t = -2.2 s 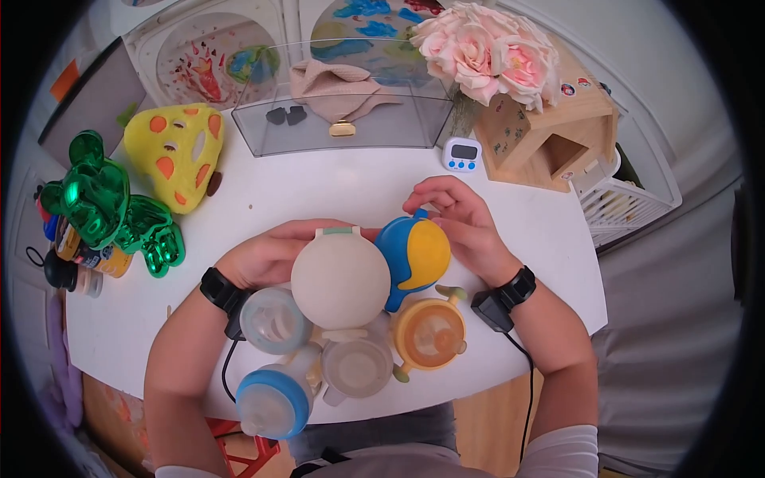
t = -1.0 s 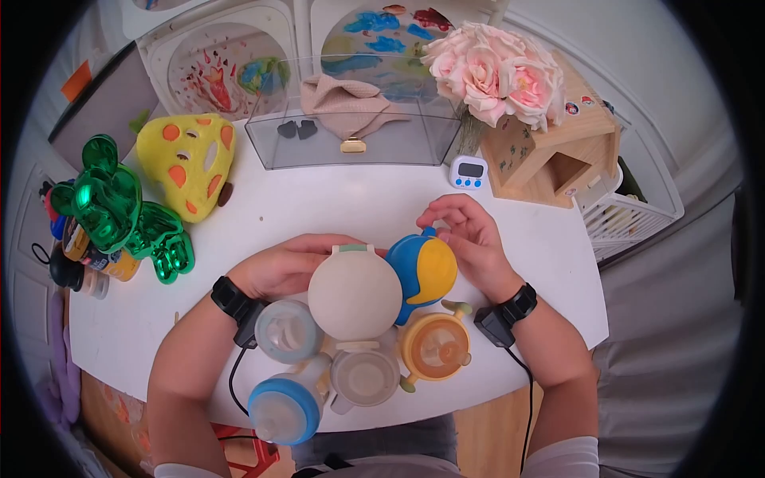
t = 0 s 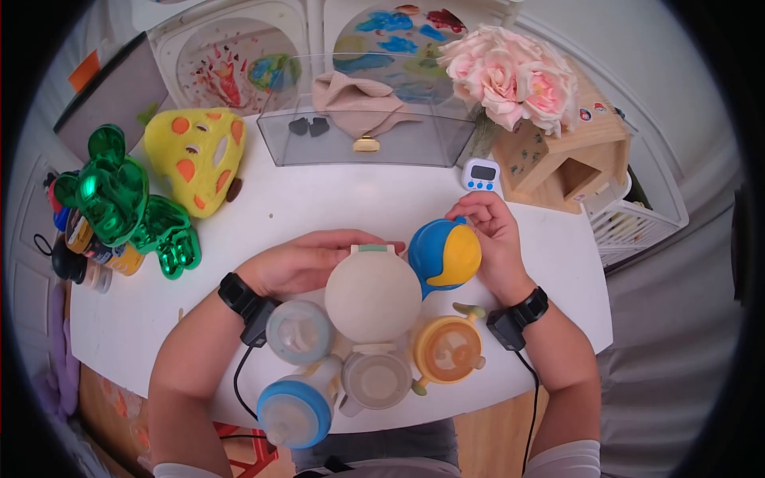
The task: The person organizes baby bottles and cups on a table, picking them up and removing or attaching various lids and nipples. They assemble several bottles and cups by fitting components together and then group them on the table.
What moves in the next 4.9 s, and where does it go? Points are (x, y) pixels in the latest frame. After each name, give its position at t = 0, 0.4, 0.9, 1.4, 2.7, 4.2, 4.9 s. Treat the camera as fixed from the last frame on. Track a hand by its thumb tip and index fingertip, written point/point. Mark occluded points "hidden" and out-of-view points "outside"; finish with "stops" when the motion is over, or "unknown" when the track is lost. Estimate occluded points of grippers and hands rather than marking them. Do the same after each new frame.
blue and yellow sippy lid with handles and straw: (446, 253) (447, 225) (431, 213) (415, 205) (402, 226) (400, 226) (392, 224)
clear sippy cup body: hidden (430, 256) (416, 247) (405, 240) hidden hidden hidden
left hand: (353, 250)/(390, 248) (350, 251)/(392, 249) (338, 247)/(382, 225) (333, 239)/(371, 198) (352, 233)/(367, 221) (353, 232)/(372, 220) (354, 259)/(371, 218)
right hand: (458, 229)/(459, 202) (469, 212)/(475, 188) (460, 218)/(474, 191) (436, 247)/(445, 210) (427, 260)/(428, 214) (431, 262)/(420, 206) (422, 262)/(420, 213)

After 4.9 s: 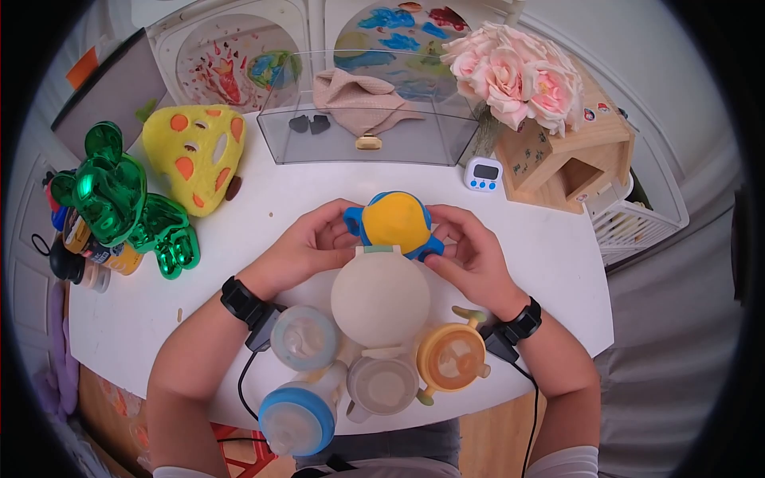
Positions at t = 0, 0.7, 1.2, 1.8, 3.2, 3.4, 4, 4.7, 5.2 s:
blue and yellow sippy lid with handles and straw: (394, 223) (431, 194) (432, 198) stops
right hand: (425, 262)/(423, 212) (432, 251)/(441, 239) (428, 259)/(436, 247) (427, 266)/(429, 249) stops

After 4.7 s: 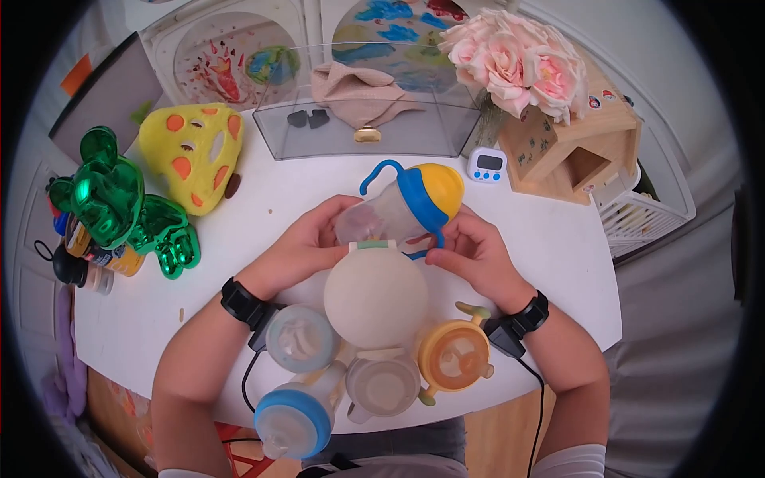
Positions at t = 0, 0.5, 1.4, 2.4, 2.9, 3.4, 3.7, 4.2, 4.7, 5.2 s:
blue and yellow sippy lid with handles and straw: (430, 195) (430, 195) (431, 195) (445, 217) (446, 218) (444, 222) (425, 227) (443, 207) (447, 209) (466, 192)
clear sippy cup body: (377, 219) (377, 218) (377, 219) (384, 228) (383, 228) (382, 230) (357, 223) (380, 210) (378, 211) (364, 195)
left hand: (365, 253)/(373, 207) (365, 255)/(373, 206) (364, 253)/(373, 207) (370, 257)/(379, 207) (364, 251)/(376, 208) (353, 235)/(374, 210) (320, 185)/(370, 201) (358, 238)/(364, 189) (355, 227)/(367, 191) (329, 202)/(359, 187)
right hand: (429, 261)/(430, 245) (430, 261)/(430, 247) (429, 261)/(430, 246) (433, 249)/(460, 184) (429, 253)/(455, 182) (427, 262)/(433, 191) (416, 273)/(417, 194) (429, 248)/(439, 176) (433, 251)/(444, 176) (456, 224)/(472, 166)

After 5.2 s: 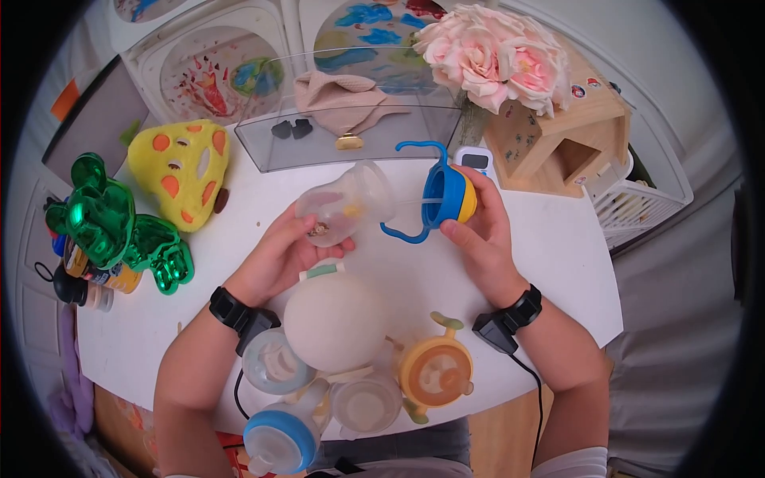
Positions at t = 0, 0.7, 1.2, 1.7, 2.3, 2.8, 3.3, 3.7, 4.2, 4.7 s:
blue and yellow sippy lid with handles and straw: (447, 195) (454, 198) (489, 183) (487, 180) (569, 156) (606, 161) (571, 169) (569, 174) stops
clear sippy cup body: (344, 204) (330, 188) (332, 191) (336, 195) (339, 198) stops
left hand: (309, 213)/(341, 196) (288, 190)/(334, 193) (289, 192)/(335, 196) (293, 194)/(337, 199) stops
right hand: (438, 228)/(452, 167) (441, 228)/(457, 171) (468, 213)/(490, 150) (475, 205)/(495, 144) (559, 169)/(587, 136) (613, 167)/(619, 133) (584, 175)/(581, 146) (572, 168)/(580, 157) (569, 166)/(581, 174) (570, 171)/(580, 175)

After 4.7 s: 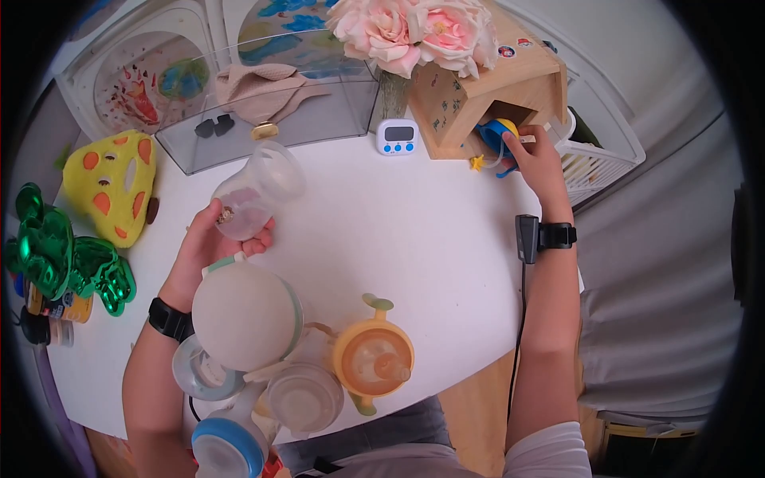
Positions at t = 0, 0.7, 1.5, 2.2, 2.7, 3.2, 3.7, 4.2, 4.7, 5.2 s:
blue and yellow sippy lid with handles and straw: (498, 136) (495, 133) (486, 125) stops
clear sippy cup body: (257, 191) (257, 191) (257, 192) (265, 193) (330, 176) (353, 214) (341, 227) stops
white domed lid with green ring and straw: (246, 315) (246, 315) (246, 315) (246, 315) (246, 315) (246, 315) (248, 314) (279, 234) (335, 136) (331, 161)
tall clear printed bottle: hidden hidden hidden hidden hidden hidden hidden (244, 288) (256, 208) (253, 204)
left hand: (213, 194)/(259, 191) (213, 194)/(260, 195) (214, 194)/(260, 194) (231, 217)/(262, 185) (259, 244)/(271, 196) (254, 247)/(274, 217) (254, 252)/(276, 222) (232, 219)/(273, 218) (222, 261)/(270, 197) (209, 213)/(254, 192)
right hand: (505, 133)/(517, 138) (510, 131)/(513, 147) (525, 124)/(527, 136) (369, 200)/(367, 144) (341, 205)/(331, 100) (375, 245)/(330, 155) (314, 359)/(237, 314) (315, 284)/(267, 208) (317, 187)/(356, 103) (326, 199)/(307, 118)

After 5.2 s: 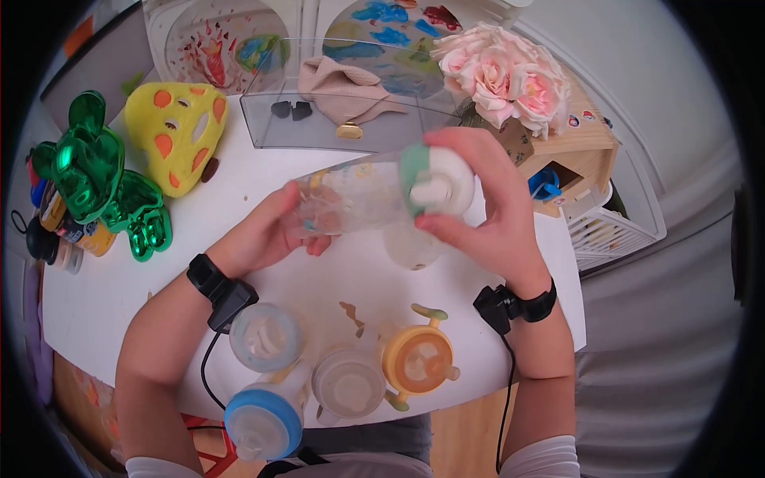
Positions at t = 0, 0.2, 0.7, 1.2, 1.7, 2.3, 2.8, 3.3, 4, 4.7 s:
white domed lid with green ring and straw: (436, 183) (425, 186) (432, 188) (433, 196) (441, 188) (450, 181) (446, 175) (457, 174) (541, 156) (600, 230)
tall clear printed bottle: (347, 197) (334, 196) (344, 197) (342, 203) (351, 196) (354, 189) (353, 185) (357, 190) (343, 157) (351, 163)
left hand: (294, 192)/(335, 185) (277, 163)/(330, 194) (279, 161)/(328, 203) (282, 165)/(331, 217) (276, 166)/(332, 193) (296, 204)/(330, 177) (307, 222)/(327, 155) (286, 172)/(334, 180) (273, 162)/(315, 167) (278, 166)/(314, 171)
right hand: (423, 214)/(431, 142) (438, 231)/(418, 163) (425, 227)/(435, 143) (453, 220)/(428, 206) (456, 213)/(433, 204) (467, 202)/(445, 185) (461, 201)/(445, 169) (462, 204)/(452, 165) (524, 200)/(555, 125) (584, 244)/(617, 210)

